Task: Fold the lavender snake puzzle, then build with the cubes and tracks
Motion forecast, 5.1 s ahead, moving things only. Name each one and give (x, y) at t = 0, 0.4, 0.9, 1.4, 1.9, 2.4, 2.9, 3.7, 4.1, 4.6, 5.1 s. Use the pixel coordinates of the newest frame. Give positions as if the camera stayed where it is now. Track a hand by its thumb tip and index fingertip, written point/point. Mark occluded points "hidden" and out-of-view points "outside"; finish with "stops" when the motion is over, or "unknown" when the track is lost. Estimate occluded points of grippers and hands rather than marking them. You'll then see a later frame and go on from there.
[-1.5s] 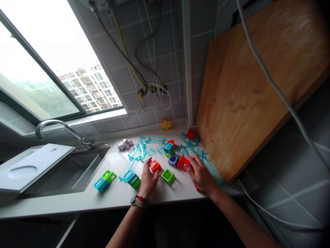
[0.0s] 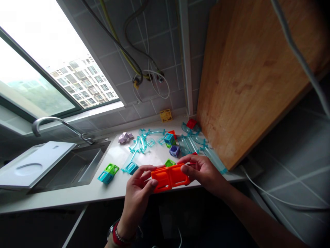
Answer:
orange cube: (161, 179) (157, 179) (157, 179) (158, 179) (153, 192) (152, 187) (155, 193) (147, 120) (154, 118) (155, 119) (158, 118)
orange cube: (179, 176) (174, 173) (175, 176) (176, 176) (173, 185) (170, 184) (170, 186) (151, 120) hidden hidden hidden
left hand: (156, 178)/(155, 170) (153, 174)/(153, 170) (156, 179)/(155, 171) (168, 196)/(160, 167) (170, 202)/(162, 177) (166, 187)/(162, 177) (166, 202)/(160, 178) (151, 121)/(149, 120) (155, 117)/(154, 117) (156, 119)/(155, 119) (159, 118)/(157, 118)
right hand: (182, 169)/(176, 163) (179, 183)/(175, 162) (178, 174)/(175, 171) (178, 173)/(174, 169) (176, 180)/(170, 176) (175, 197)/(168, 170) (166, 194)/(166, 178) (174, 184)/(169, 176) (186, 162)/(182, 157) (188, 162)/(183, 159) (189, 162)/(184, 160)

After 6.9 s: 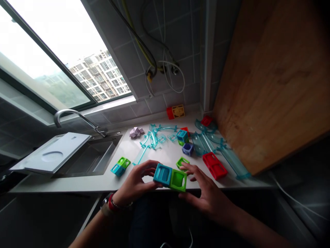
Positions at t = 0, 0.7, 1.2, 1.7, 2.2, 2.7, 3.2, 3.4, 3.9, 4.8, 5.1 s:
blue cube: (163, 175) (163, 187) (163, 178) (166, 179) (177, 193) (182, 196) (181, 198) (181, 196) (182, 196) (180, 187) (180, 192)
blue cube: (118, 170) (118, 170) (118, 170) (118, 170) (118, 170) (121, 171) (122, 171) (124, 171) (124, 170) (159, 198) (159, 198)
green cube: (178, 180) (191, 189) (193, 175) stops
green cube: (124, 163) (124, 163) (124, 163) (124, 163) (124, 163) (124, 163) (125, 164) (125, 161) (128, 158) (131, 163) (131, 163)
left hand: (161, 184)/(161, 166) (162, 188)/(170, 183) (161, 176)/(169, 175) (164, 177)/(169, 175) (178, 192)/(180, 186) (130, 169)/(127, 163) (122, 172)/(126, 163) (123, 172)/(128, 162) (127, 170)/(126, 157) (165, 210)/(155, 182) (167, 212)/(155, 181)
right hand: (182, 194)/(180, 168) (189, 197)/(185, 186) (191, 177)/(187, 167) (197, 177)/(192, 165) (187, 206)/(174, 185) (188, 212)/(177, 184) (187, 213)/(176, 186) (186, 212)/(176, 186) (186, 211)/(177, 186) (187, 203)/(185, 176) (184, 215)/(180, 181)

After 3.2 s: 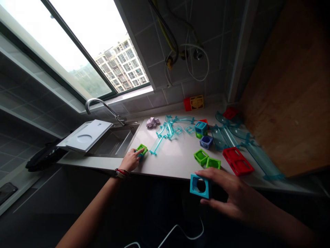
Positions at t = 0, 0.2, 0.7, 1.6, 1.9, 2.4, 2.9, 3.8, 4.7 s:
blue cube: (200, 186) (200, 185) (201, 185) (201, 175) (201, 180) (203, 187) (199, 191) (207, 200) (205, 197)
blue cube: (140, 156) (141, 157) (141, 155) (181, 183) (185, 183) (185, 190) (183, 189) (187, 200) (184, 193)
green cube: (142, 149) (143, 148) (146, 144) (151, 145) stops
left hand: (140, 156)/(143, 149) (141, 157)/(145, 148) (145, 155)/(144, 144) (184, 193)/(176, 167) (188, 195)/(177, 166) (187, 199)/(176, 167) (185, 201)/(177, 162) (196, 222)/(177, 172) (192, 216)/(181, 168)
right hand: (206, 201)/(196, 174) (205, 200)/(195, 174) (205, 199)/(196, 174) (209, 190)/(207, 165) (206, 201)/(201, 169) (211, 200)/(203, 172) (216, 200)/(204, 184) (212, 226)/(201, 182) (211, 228)/(203, 184)

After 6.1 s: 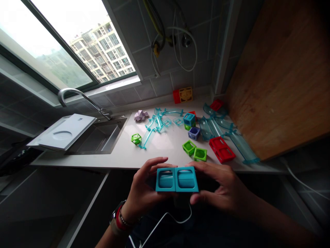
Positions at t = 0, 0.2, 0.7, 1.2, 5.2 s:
blue cube: (186, 179) (186, 178) (187, 174) (189, 170) (169, 97)
blue cube: (166, 179) (166, 179) (172, 176) (185, 185) hidden
left hand: (177, 200)/(167, 159) (178, 199)/(167, 159) (180, 189)/(180, 161) (186, 191)/(190, 171) unknown
right hand: (191, 204)/(186, 172) (190, 202)/(186, 171) (188, 190)/(183, 160) (194, 183)/(187, 155) unknown

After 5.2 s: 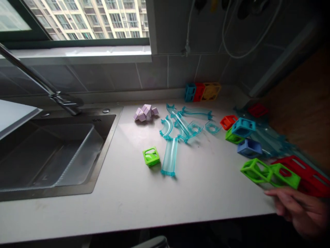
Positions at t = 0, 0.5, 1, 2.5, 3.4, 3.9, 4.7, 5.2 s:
green cube: (285, 176) (285, 176) (296, 173) (188, 108) (181, 115) (196, 112) (209, 101) (199, 108)
green cube: (151, 156) (151, 156) (147, 157) hidden (226, 124) (230, 126) (239, 121) (235, 123)
green cube: (256, 172) (256, 172) (254, 158) (204, 123) (194, 130) (198, 130) (205, 125) (198, 128)

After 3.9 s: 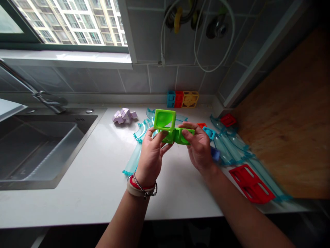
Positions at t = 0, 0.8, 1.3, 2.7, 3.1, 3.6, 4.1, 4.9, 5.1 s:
green cube: (164, 120) (176, 111) (166, 117) (161, 118) (182, 124) (188, 123) (185, 136) (180, 144) (175, 146)
green cube: (184, 136) (191, 132) (184, 134) (178, 136) (184, 147) (176, 146) (157, 145) (164, 154) (159, 152)
green cube: (168, 136) (174, 132) (167, 135) (162, 136) (169, 142) (165, 136) (148, 133) (156, 137) (151, 136)
left hand: (169, 129)/(162, 124) (178, 131)/(173, 124) (166, 125)/(169, 125) (165, 125)/(163, 124) (187, 144)/(176, 136) (171, 132)/(159, 125) (135, 120)/(152, 125) (141, 123)/(158, 123) (141, 122)/(159, 127)
right hand: (184, 131)/(185, 124) (197, 125)/(191, 125) (182, 134)/(185, 121) (178, 145)/(181, 123) (191, 126)/(189, 118) (200, 125)/(188, 120) (194, 126)/(183, 128) (185, 144)/(173, 132) (176, 145)/(170, 136)

